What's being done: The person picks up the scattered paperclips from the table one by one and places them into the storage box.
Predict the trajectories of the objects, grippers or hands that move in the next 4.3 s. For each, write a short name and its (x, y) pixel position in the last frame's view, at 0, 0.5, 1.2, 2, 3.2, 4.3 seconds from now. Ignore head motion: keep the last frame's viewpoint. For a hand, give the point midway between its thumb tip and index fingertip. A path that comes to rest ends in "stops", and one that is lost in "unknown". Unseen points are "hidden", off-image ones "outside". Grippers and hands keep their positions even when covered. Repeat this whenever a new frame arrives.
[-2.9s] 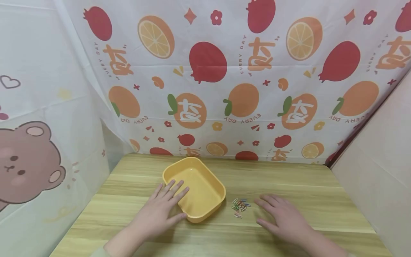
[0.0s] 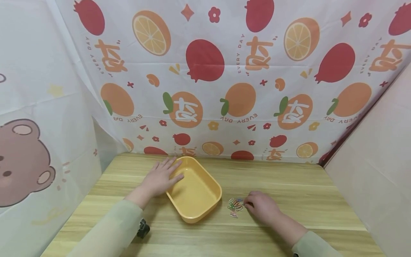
blue paperclip: (240, 200) (240, 200) (240, 200) (240, 199) (209, 183) (189, 200)
right hand: (234, 207) (234, 206) (234, 206) (235, 200) (200, 184) (179, 201)

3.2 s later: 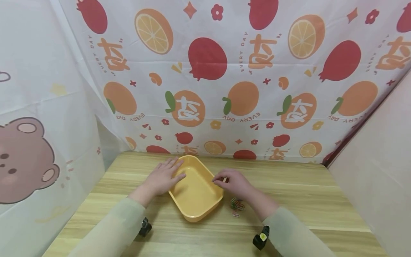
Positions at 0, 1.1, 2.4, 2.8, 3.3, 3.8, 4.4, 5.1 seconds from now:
blue paperclip: (211, 182) (191, 199) (193, 202) stops
right hand: (202, 184) (181, 200) (183, 197) (190, 193) (211, 193) (226, 199) (228, 202) (228, 204)

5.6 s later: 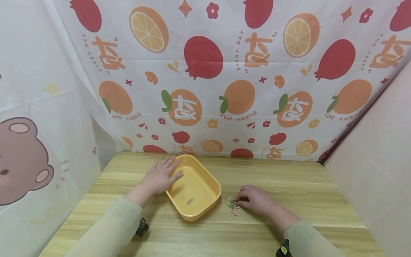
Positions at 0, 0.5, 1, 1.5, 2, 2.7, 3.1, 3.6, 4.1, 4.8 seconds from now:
red paperclip: hidden (235, 200) (235, 200) (234, 198) (232, 193) (220, 187) (205, 189) (194, 190) (190, 194) (189, 199)
right hand: (226, 204) (226, 203) (225, 202) (226, 200) (223, 195) (211, 188) (195, 190) (185, 192) (180, 195) (180, 198)

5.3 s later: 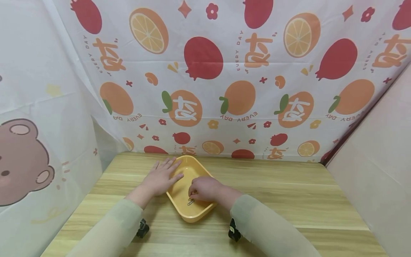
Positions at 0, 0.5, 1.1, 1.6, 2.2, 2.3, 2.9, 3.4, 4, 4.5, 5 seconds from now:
right hand: (179, 199) (180, 195) (197, 191) (223, 196) (231, 200) (231, 200) (229, 201) (229, 200) (230, 200) stops

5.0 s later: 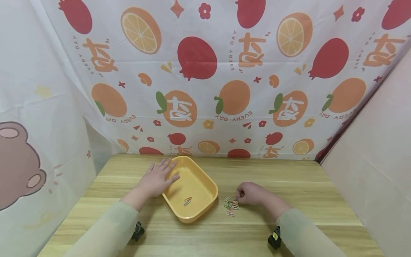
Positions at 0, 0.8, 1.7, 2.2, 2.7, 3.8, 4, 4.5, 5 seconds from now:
light blue paperclip: hidden hidden hidden (238, 202) (238, 203) (234, 190) (230, 188) (212, 186) (198, 190)
right hand: (229, 201) (228, 200) (227, 204) (228, 205) (229, 204) (225, 190) (221, 188) (203, 187) (188, 191)

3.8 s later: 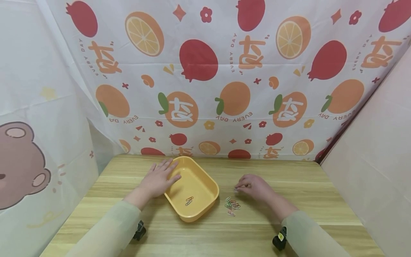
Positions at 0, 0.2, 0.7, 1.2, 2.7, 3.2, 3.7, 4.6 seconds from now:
light blue paperclip: (234, 189) (230, 187) (213, 185) (199, 189) (184, 204) stops
right hand: (225, 190) (221, 187) (204, 186) (189, 190) (173, 204) (174, 201) (178, 194) (208, 192)

